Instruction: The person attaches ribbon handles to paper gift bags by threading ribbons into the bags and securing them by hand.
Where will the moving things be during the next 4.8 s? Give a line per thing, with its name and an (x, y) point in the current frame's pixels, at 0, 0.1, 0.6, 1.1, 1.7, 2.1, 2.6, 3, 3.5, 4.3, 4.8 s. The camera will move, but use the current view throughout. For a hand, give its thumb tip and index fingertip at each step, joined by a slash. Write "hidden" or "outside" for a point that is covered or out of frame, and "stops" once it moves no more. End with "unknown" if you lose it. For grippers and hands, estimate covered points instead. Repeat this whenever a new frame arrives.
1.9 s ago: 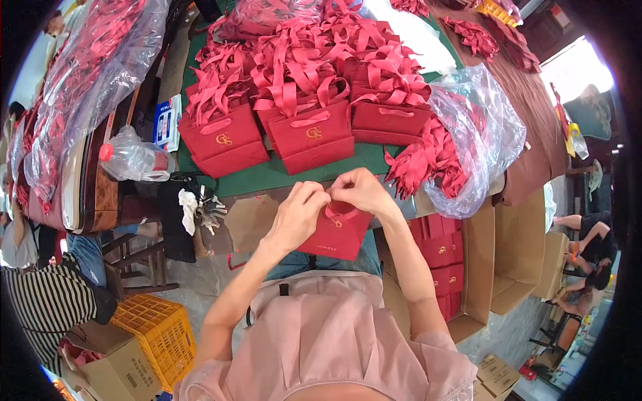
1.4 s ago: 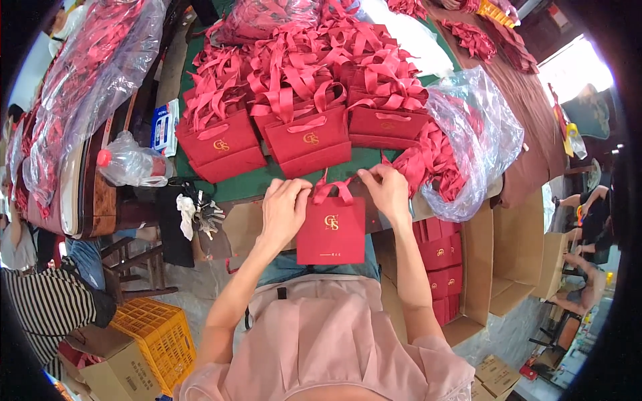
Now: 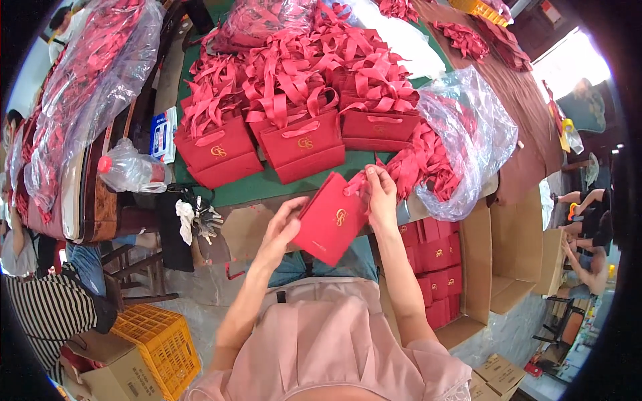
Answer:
red paper gift bag with gold logo: (332, 220) (323, 213) (304, 224) (306, 232) (311, 229) (315, 230) (317, 231) (308, 229) (309, 226) (307, 218) (307, 218)
red ribbon handle: hidden hidden hidden hidden (368, 200) (372, 196) (369, 197) (336, 210) (335, 195) (330, 188) (326, 206)
left hand: (305, 220)/(308, 200) (307, 234)/(308, 205) (297, 240)/(292, 220) (322, 265)/(321, 226) (317, 218)/(315, 195) (320, 219)/(319, 202) (316, 217)/(320, 206) (316, 219)/(325, 213) (330, 221)/(326, 216) (334, 216)/(327, 199) (306, 228)/(308, 223)
right hand: (370, 169)/(364, 168) (369, 168)/(363, 167) (372, 150)/(366, 148) (380, 164)/(383, 161) (329, 233)/(330, 227) (334, 212)/(338, 209) (327, 211)/(332, 207) (336, 206)/(337, 204) (343, 171)/(344, 169) (332, 189)/(334, 189) (336, 191)/(345, 182)

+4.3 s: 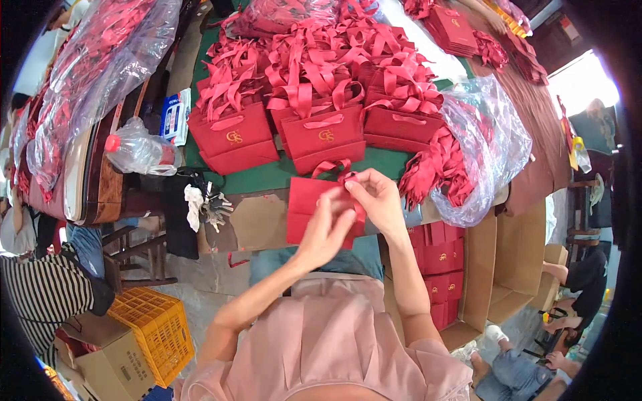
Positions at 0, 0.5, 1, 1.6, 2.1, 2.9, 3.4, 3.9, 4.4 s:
red paper gift bag with gold logo: (321, 213) (321, 213) (322, 212) (329, 218) (330, 225) (336, 235) stops
red ribbon handle: (346, 183) (340, 202) (347, 189) (349, 185) (358, 184) (335, 194) (349, 184) (355, 189) (355, 195)
left hand: (348, 212)/(342, 194) (318, 222)/(320, 217) (306, 202)/(303, 193) (308, 198)/(308, 193) (312, 204)/(312, 199) (320, 216)/(320, 211) (326, 189)/(317, 182) (335, 185)/(330, 181) (347, 194)/(343, 189)
right hand: (348, 184)/(350, 185) (352, 187)/(363, 178) (322, 213)/(325, 205) (318, 200)/(325, 201) (323, 201)/(332, 194) (338, 177)/(339, 177) (374, 183)/(380, 182) (375, 189)/(377, 185) (355, 183)/(354, 179)

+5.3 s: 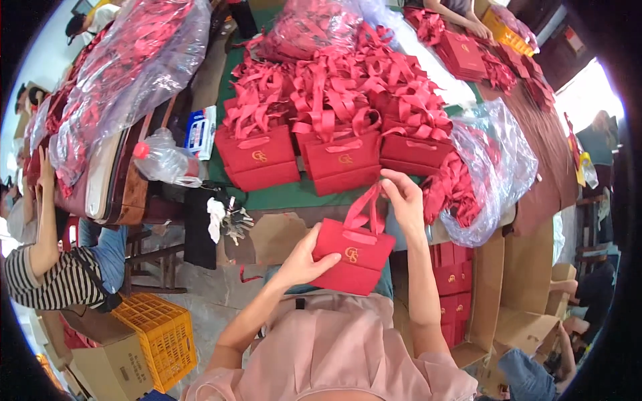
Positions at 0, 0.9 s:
red paper gift bag with gold logo: (350, 258) (255, 167)
red ribbon handle: (365, 208) (242, 137)
left hand: (338, 255)/(330, 220) (248, 172)/(218, 159)
right hand: (386, 181)/(384, 173) (398, 221)/(397, 214)

